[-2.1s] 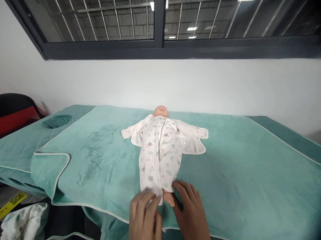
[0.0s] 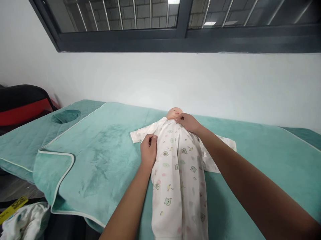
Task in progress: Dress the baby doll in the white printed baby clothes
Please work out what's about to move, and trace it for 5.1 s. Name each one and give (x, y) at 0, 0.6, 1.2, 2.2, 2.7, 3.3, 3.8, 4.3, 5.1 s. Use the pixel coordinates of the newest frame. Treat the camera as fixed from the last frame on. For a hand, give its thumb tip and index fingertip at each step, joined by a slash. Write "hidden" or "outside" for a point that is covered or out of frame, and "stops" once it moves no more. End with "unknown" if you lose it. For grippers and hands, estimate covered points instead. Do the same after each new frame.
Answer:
white printed baby shirt: (176, 135) (176, 136) (179, 138) (181, 131) (180, 132) (180, 136) (181, 136) (180, 137) (185, 142)
white printed baby pants: (179, 187) (179, 187) (179, 187) (186, 171) (184, 170) (180, 197) stops
left hand: (154, 137)/(156, 138) (149, 141)/(147, 138) (158, 160)/(165, 158) (175, 149)/(176, 145) (171, 151)/(172, 154) (159, 166)/(159, 171) (150, 161)/(156, 165) (148, 147)/(145, 144) (181, 160)/(182, 163)
right hand: (175, 120)/(180, 123) (197, 142)/(196, 140) (204, 172)/(193, 165) unknown

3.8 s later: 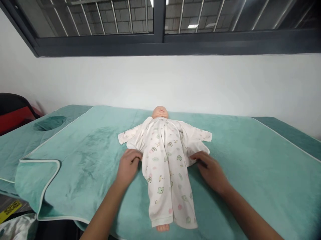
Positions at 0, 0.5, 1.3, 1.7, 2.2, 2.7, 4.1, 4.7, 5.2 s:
white printed baby shirt: (164, 132) (163, 133) (164, 135) (164, 137) (164, 137) (161, 138) (162, 140) stops
left hand: (135, 157)/(141, 160) (134, 145)/(132, 143) (158, 151)/(160, 154) (151, 129)/(152, 132) (157, 115)/(160, 113) (159, 111)/(159, 115) (161, 115)/(160, 114) (160, 117)/(159, 113) (159, 118)/(160, 116)
right hand: (201, 163)/(191, 159) (198, 134)/(201, 139) (172, 161)/(170, 164) (170, 122)/(172, 125) (166, 116)/(169, 120) (164, 113)/(163, 118) (162, 115)/(162, 117) (159, 120)/(160, 117) (161, 119)/(161, 117)

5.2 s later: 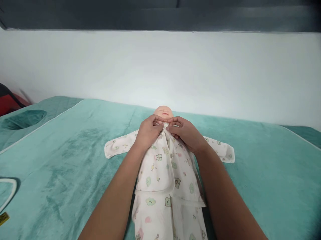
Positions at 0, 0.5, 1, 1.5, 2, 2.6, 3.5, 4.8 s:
left hand: (163, 126)/(165, 122) (166, 127)/(168, 123) (166, 128)/(168, 125) (168, 126)/(169, 122) (165, 127)/(166, 122) (165, 133)/(164, 136) (169, 132)/(169, 134) (165, 134)/(168, 132)
right hand: (167, 129)/(167, 123) (169, 126)/(168, 124) (169, 124)/(170, 126) (171, 125)/(168, 127) (171, 124)/(170, 124) (171, 143)/(178, 146) (171, 129)/(174, 138) (170, 136)/(169, 134)

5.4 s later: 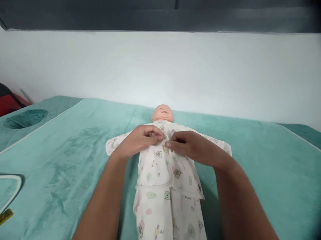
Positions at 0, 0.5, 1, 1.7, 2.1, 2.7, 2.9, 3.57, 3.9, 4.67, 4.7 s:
left hand: (164, 137)/(163, 140) (165, 151)/(164, 152) (170, 149)/(167, 149) (172, 148)/(170, 145) (171, 147)/(170, 145) (172, 149)/(167, 143) (172, 151)/(166, 144) (171, 149)/(164, 144) (168, 149)/(163, 145) (168, 147)/(166, 145) (168, 147)/(166, 145)
right hand: (166, 147)/(183, 150) (167, 153)/(183, 156) (170, 147)/(172, 153) (174, 149)/(172, 149) (174, 149)/(172, 149) (167, 154)/(172, 148) (167, 153)/(173, 148) (169, 151)/(171, 146) stops

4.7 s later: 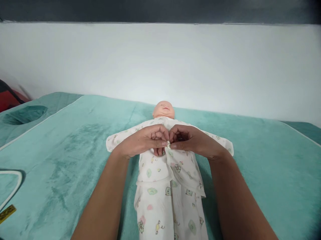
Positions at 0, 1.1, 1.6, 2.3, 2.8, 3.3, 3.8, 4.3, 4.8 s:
white printed baby shirt: (168, 151) (168, 151) (166, 154) (162, 173) (164, 178) (167, 148) (168, 150) (170, 156) (170, 156)
left hand: (170, 143)/(168, 142) (170, 145)/(172, 142) (156, 158)/(155, 160) (147, 199)/(151, 193) (133, 189)/(136, 189) (109, 146)/(111, 138) (102, 150)/(104, 134) (106, 166)/(108, 152) outside
right hand: (171, 145)/(171, 143) (170, 145)/(172, 143) (176, 148)/(180, 150) (192, 192)/(186, 190) (199, 210)/(194, 206) (224, 151)/(228, 144) (233, 150)/(232, 142) (222, 171)/(218, 157) outside

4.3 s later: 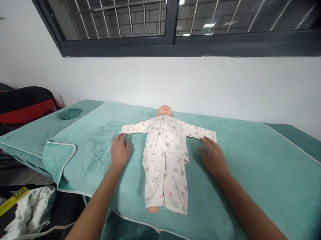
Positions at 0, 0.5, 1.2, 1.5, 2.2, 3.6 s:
left hand: (126, 142)/(127, 135) (154, 200)/(150, 180) (146, 208)/(148, 196) (143, 207)/(145, 198) (144, 208)/(146, 201) (156, 134)/(152, 130)
right hand: (200, 147)/(200, 140) (188, 178)/(188, 174) (158, 211)/(154, 216) (163, 214)/(154, 209) (169, 210)/(155, 198) (180, 132)/(179, 140)

